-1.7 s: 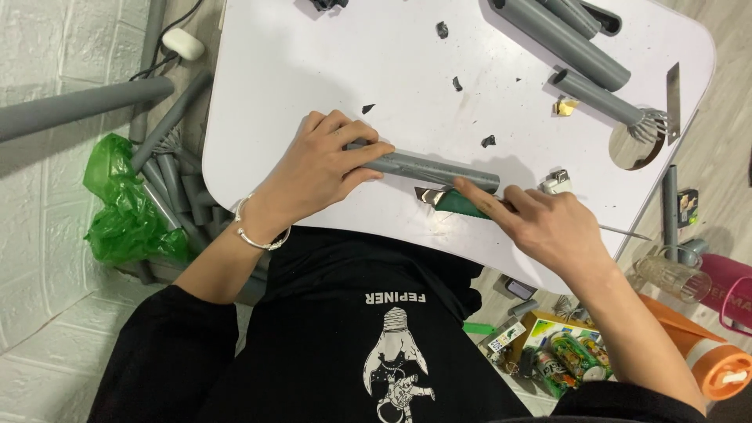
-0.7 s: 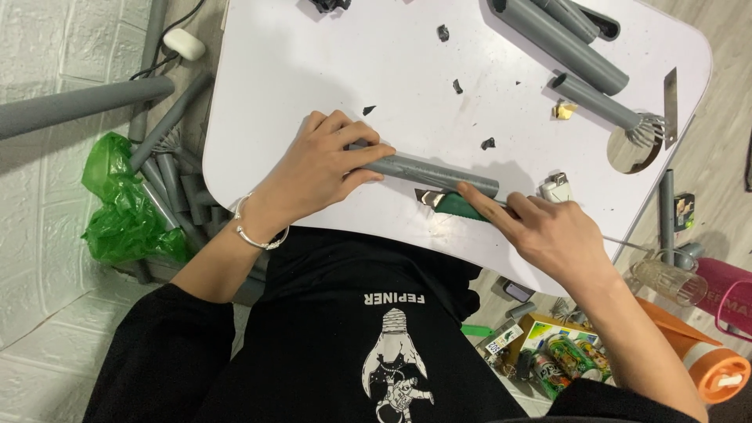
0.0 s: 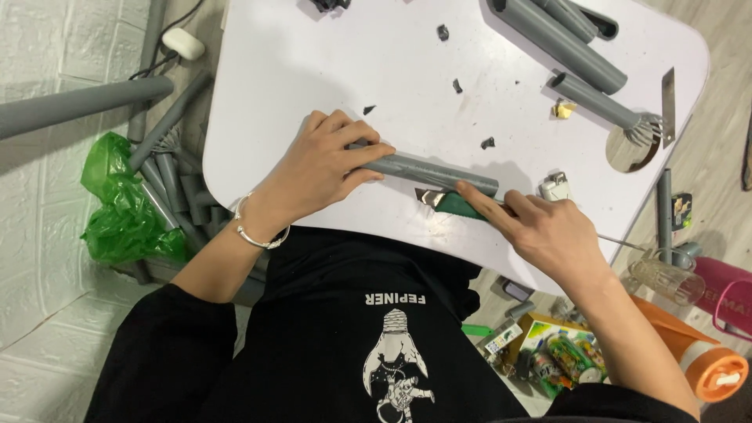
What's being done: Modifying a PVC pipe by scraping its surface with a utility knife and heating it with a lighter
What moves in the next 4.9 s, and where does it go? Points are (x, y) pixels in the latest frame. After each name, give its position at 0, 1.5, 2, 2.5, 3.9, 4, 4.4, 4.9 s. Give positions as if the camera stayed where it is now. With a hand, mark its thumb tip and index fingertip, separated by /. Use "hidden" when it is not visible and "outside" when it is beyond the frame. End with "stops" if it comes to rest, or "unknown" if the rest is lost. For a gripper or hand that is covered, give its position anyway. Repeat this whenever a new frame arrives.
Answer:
gray PVC pipe with printed lettering: (423, 170) (423, 173) (422, 172) (423, 174) (423, 174) (424, 174) (423, 174) (461, 219)
long thin hacksaw blade: (519, 208) (507, 205) (504, 204) (520, 212) (528, 219) (521, 218) (525, 222) (662, 213)
left hand: (379, 176)/(390, 153) (383, 177)/(388, 156) (383, 177)/(388, 156) (384, 179)/(389, 156) (385, 178)/(388, 155) (384, 178)/(388, 155) (383, 178)/(389, 156) (398, 240)/(402, 199)
right hand: (545, 209)/(464, 186) (507, 205)/(464, 186) (508, 201)/(462, 184) (516, 213)/(469, 190) (511, 223)/(467, 194) (514, 217)/(465, 191) (518, 224)/(471, 195) (664, 232)/(661, 203)

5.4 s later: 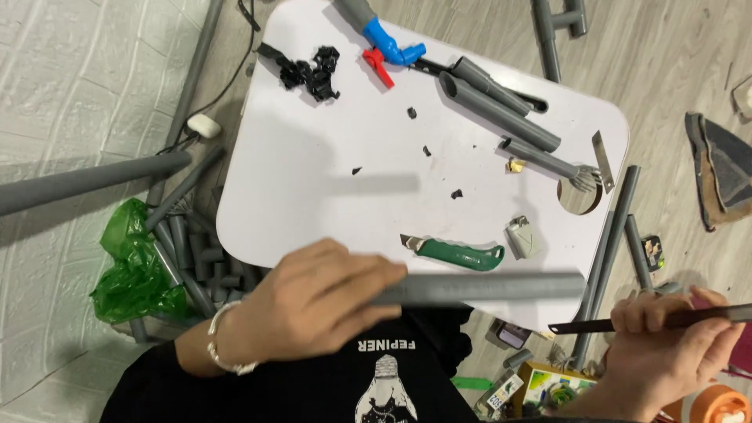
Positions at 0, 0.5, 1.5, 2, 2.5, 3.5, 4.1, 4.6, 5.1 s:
gray PVC pipe with printed lettering: (464, 288) (418, 215) (431, 215) (422, 215) (416, 214) (414, 219) stops
long thin hacksaw blade: (693, 317) (622, 267) (524, 244) (493, 242) (469, 232) (467, 234) (461, 233) (470, 237) (465, 234)
left hand: (400, 311)/(400, 274) (381, 224)/(386, 200) (399, 222)/(399, 229) (395, 227)/(397, 195) (377, 218)/(382, 201) stops
right hand: (720, 317)/(689, 292) (675, 259)/(672, 246) (465, 295)/(467, 260) (485, 247)/(453, 214) (472, 236)/(436, 219) (478, 244)/(438, 225) (475, 239)/(431, 221) (482, 244)/(441, 225) (472, 240)/(435, 223)

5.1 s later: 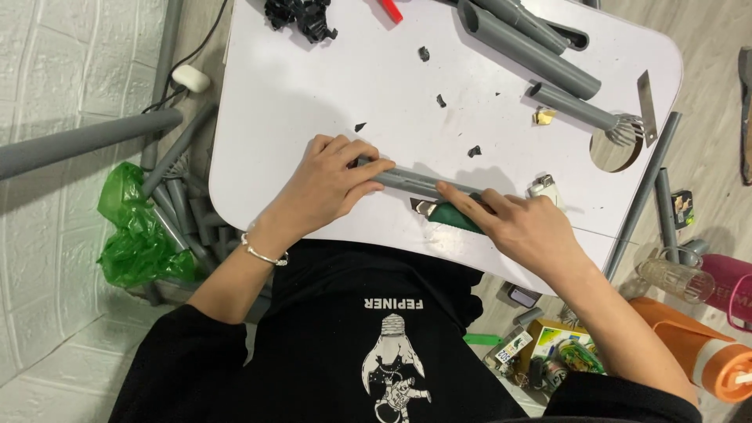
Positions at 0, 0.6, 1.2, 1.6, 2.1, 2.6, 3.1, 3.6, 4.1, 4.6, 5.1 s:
long thin hacksaw blade: (479, 199) (479, 201) (482, 206) (491, 212) (498, 214) (511, 208) (496, 216) (482, 206) (494, 211) stops
right hand: (488, 205)/(447, 187) (486, 209)/(444, 189) (491, 215)/(447, 193) (494, 223)/(447, 192) (496, 228)/(452, 194) (505, 219)/(500, 172) (494, 211)/(450, 188) (490, 210)/(444, 192) (491, 210)/(445, 192) (483, 213)/(442, 190) (484, 214)/(443, 191)

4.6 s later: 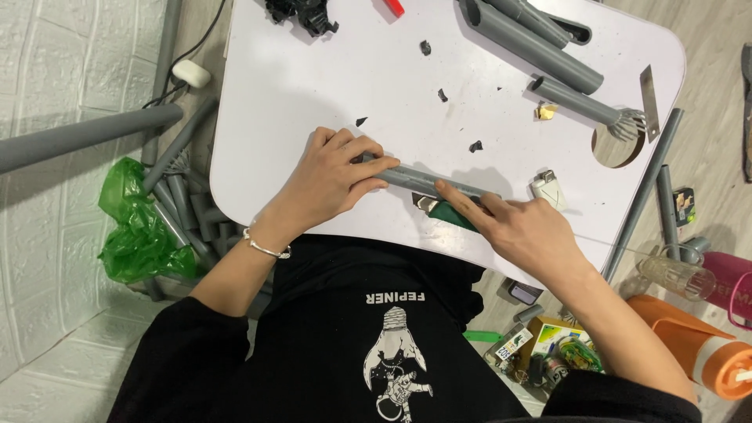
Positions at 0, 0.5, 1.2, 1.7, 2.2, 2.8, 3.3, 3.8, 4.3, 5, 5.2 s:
gray PVC pipe with printed lettering: (429, 183) (430, 182) (428, 183) (429, 183) (428, 183) (428, 183) (429, 184) (429, 187) (490, 155) (536, 95) (532, 83)
long thin hacksaw blade: (492, 204) (493, 206) (496, 206) (499, 208) (493, 206) (520, 213) (510, 217) (507, 229) (477, 235) (507, 223) (518, 221)
left hand: (388, 183)/(394, 164) (388, 183)/(393, 163) (387, 183)/(394, 164) (386, 182)/(393, 163) (386, 183)/(393, 163) (386, 182)/(394, 164) (386, 183)/(394, 164) (392, 191)/(396, 170) (428, 222)/(440, 164) (457, 192)/(480, 142) (468, 195)/(493, 127)
right hand: (485, 207)/(443, 184) (485, 209)/(444, 186) (479, 204)/(440, 181) (489, 209)/(448, 187) (479, 205)/(438, 183) (483, 209)/(442, 185) (474, 218)/(471, 191) (470, 221)/(484, 219) (442, 230)/(458, 216) (515, 241)/(488, 206) (513, 236)/(529, 191)

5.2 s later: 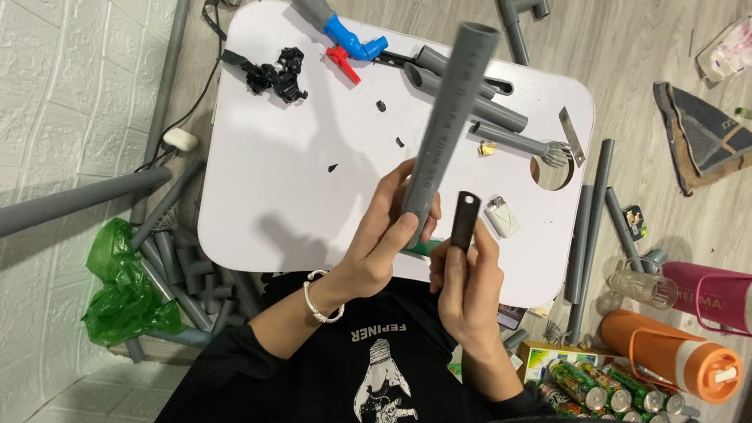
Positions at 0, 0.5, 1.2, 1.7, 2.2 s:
long thin hacksaw blade: (462, 237) (459, 242) (442, 235) stops
left hand: (411, 215)/(424, 161) (408, 200)/(454, 168) (434, 221)/(438, 172) (434, 219)/(424, 158) (436, 218)/(424, 154)
right hand: (460, 250)/(467, 211) (453, 260)/(482, 219) (438, 262)/(466, 227) (434, 258)/(461, 226) (434, 259)/(460, 225)

